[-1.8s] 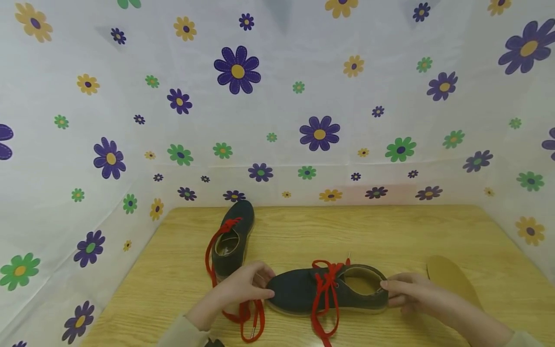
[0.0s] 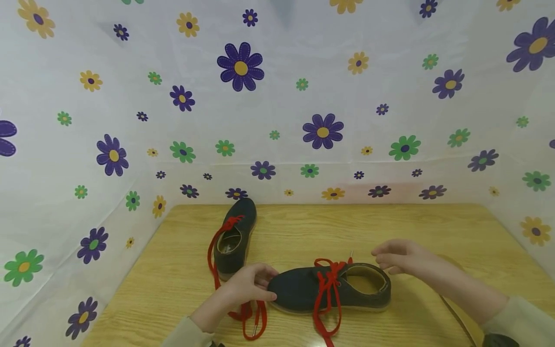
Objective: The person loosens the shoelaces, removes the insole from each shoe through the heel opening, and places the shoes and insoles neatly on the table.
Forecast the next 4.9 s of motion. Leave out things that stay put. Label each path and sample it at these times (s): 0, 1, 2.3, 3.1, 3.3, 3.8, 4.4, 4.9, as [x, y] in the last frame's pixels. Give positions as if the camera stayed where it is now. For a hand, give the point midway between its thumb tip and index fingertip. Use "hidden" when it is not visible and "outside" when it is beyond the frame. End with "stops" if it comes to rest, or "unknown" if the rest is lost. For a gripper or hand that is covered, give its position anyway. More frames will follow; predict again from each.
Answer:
right hand: [361, 250] [331, 249] [326, 264] [325, 264] [327, 262] [330, 251] [326, 264] [329, 261]

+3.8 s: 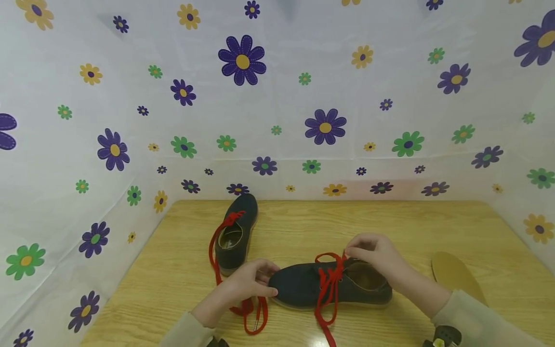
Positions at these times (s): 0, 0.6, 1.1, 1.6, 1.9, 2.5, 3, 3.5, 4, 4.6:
right hand: [331, 247] [327, 261] [331, 257] [334, 245] [327, 250] [331, 260] [339, 246] [326, 256] [329, 260] [338, 246]

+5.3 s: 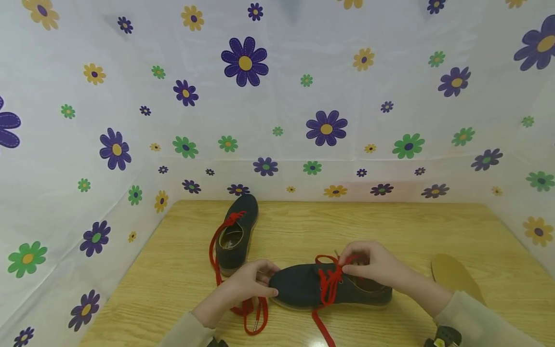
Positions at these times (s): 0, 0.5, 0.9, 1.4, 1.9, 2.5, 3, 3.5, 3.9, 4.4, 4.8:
right hand: [328, 262] [335, 251] [338, 248] [328, 262] [329, 260] [337, 248] [328, 261] [332, 252] [333, 246] [327, 261] [328, 259]

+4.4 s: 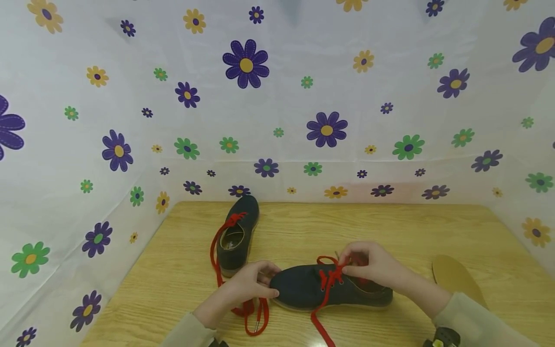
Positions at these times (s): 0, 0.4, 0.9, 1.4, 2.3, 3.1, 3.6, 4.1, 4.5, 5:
right hand: [328, 262] [329, 259] [332, 250] [335, 244] [340, 224] [318, 256] [317, 267] [330, 263] [331, 253] [328, 263]

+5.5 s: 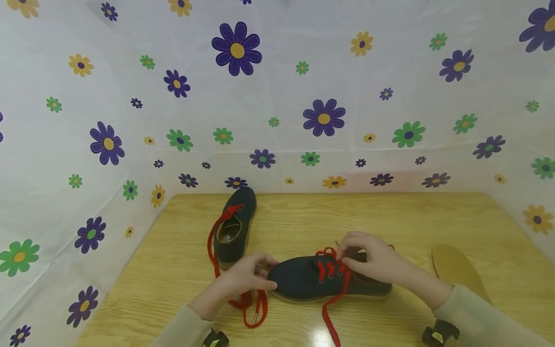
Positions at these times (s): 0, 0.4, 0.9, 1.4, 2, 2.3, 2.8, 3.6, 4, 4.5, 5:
right hand: [328, 255] [327, 258] [328, 251] [327, 252] [330, 258] [329, 246] [329, 253] [332, 240] [329, 251] [333, 235] [331, 243]

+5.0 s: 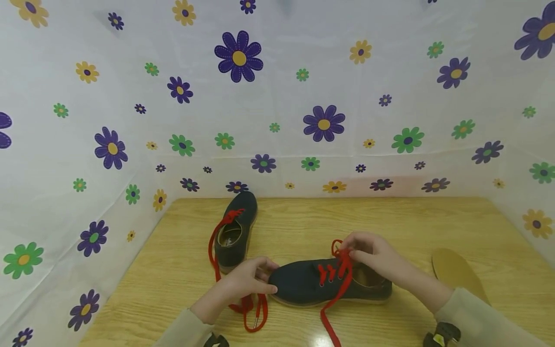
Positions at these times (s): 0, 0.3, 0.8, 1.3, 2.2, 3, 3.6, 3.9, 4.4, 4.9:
right hand: [331, 247] [329, 251] [336, 240] [336, 252] [337, 242] [330, 254] [340, 236] [335, 242] [330, 251] [339, 237]

